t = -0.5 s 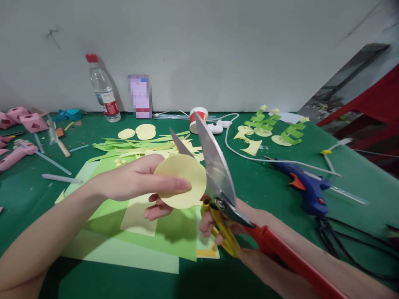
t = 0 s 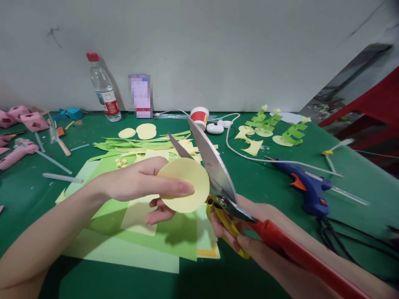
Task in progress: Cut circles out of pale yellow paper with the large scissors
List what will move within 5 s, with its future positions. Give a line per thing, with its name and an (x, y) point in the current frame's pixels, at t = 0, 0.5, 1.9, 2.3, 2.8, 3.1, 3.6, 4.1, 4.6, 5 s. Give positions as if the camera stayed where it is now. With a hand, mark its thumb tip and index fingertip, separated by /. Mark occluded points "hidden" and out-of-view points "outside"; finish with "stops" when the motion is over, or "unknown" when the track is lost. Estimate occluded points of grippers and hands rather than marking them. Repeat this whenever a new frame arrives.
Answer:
large scissors with red and yellow handles: hidden (244, 177) (262, 208) stops
layered pale yellow paper circles: (184, 184) (186, 182) (221, 167) (218, 174) (217, 185) (217, 160) (215, 164) (212, 170) (212, 157) (197, 151)
pale yellow paper circle: hidden hidden hidden hidden hidden (213, 189) (207, 199) (219, 189) (223, 194) (223, 196)
left hand: (196, 192)/(169, 222) (198, 190)/(181, 217) (213, 170)/(209, 179) (215, 185)/(203, 186) (199, 179)/(224, 177) (195, 171)/(228, 168) (194, 170)/(223, 165) (196, 175)/(228, 170) (193, 170)/(199, 173) (185, 164)/(211, 161)

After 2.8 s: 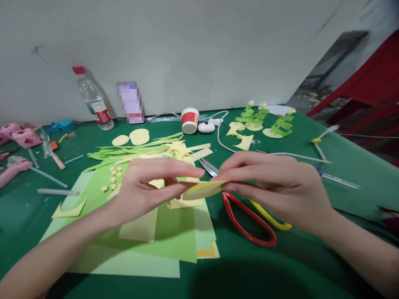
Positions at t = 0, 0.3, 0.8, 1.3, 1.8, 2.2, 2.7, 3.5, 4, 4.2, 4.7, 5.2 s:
layered pale yellow paper circles: (201, 189) (195, 165) (194, 169) (192, 175) (192, 162) (177, 158) (173, 162) (177, 151) (178, 170) (180, 168) (179, 162) (177, 159)
pale yellow paper circle: hidden (197, 192) (193, 203) (203, 192) (207, 197) (207, 198) (211, 204) (225, 183) (211, 180) (197, 202) (196, 212) (195, 214)
left hand: (185, 184)/(205, 180) (177, 177)/(204, 172) (177, 176)/(200, 170) (179, 181)/(204, 174) (177, 176)/(180, 179) (168, 170)/(189, 167) (175, 174)/(191, 142) (168, 155)/(185, 145) (184, 170)/(181, 168) (187, 171)/(179, 165) (182, 167)/(174, 151) (180, 158)/(177, 149)
right hand: (220, 185)/(211, 195) (215, 184)/(209, 195) (210, 214)/(210, 226) (211, 189)/(214, 190) (214, 182)/(221, 193) (212, 181)/(221, 189) (216, 202)/(228, 197) (235, 168)/(238, 171) (220, 179)/(225, 182) (209, 195)/(216, 203) (208, 205)/(212, 214) (212, 203)/(213, 217)

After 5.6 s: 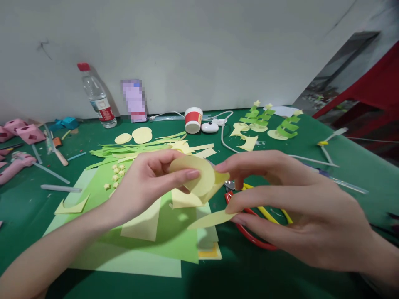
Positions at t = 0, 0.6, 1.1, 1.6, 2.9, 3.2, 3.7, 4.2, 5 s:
layered pale yellow paper circles: (196, 176) (202, 192) (201, 195) (205, 200) (209, 197) (213, 196) (193, 174) (186, 168) (200, 166)
pale yellow paper circle: (211, 219) (200, 225) (211, 249) (219, 255) (214, 235) (214, 234) (206, 191) (220, 176) (229, 185)
left hand: (200, 175)/(203, 178) (197, 185)/(210, 187) (198, 191)/(202, 197) (203, 196)/(206, 202) (209, 203)/(205, 196) (209, 206)/(203, 199) (199, 183)/(197, 155) (194, 174)/(196, 171) (195, 168)/(189, 169)
right hand: (234, 204)/(234, 220) (217, 210)/(217, 226) (216, 233)/(229, 249) (224, 238)/(235, 251) (223, 221)/(220, 230) (228, 223)/(226, 233) (218, 189)/(222, 195) (231, 169)/(232, 172) (236, 172)/(239, 177)

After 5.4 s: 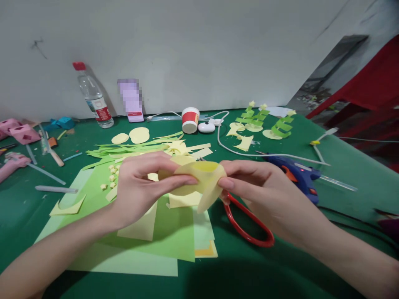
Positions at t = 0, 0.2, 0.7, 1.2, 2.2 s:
layered pale yellow paper circles: (196, 173) (192, 171) (182, 181) (190, 165) (187, 184)
pale yellow paper circle: (211, 190) (219, 189) (223, 249) (214, 190) (190, 183)
left hand: (194, 181)/(193, 182) (190, 187)/(190, 183) (166, 185)/(168, 195) (186, 171)/(189, 167) (218, 214)/(194, 140)
right hand: (213, 183)/(215, 185) (220, 181)/(224, 186) (216, 232)/(228, 233) (226, 191)/(223, 191) (194, 187)/(192, 186)

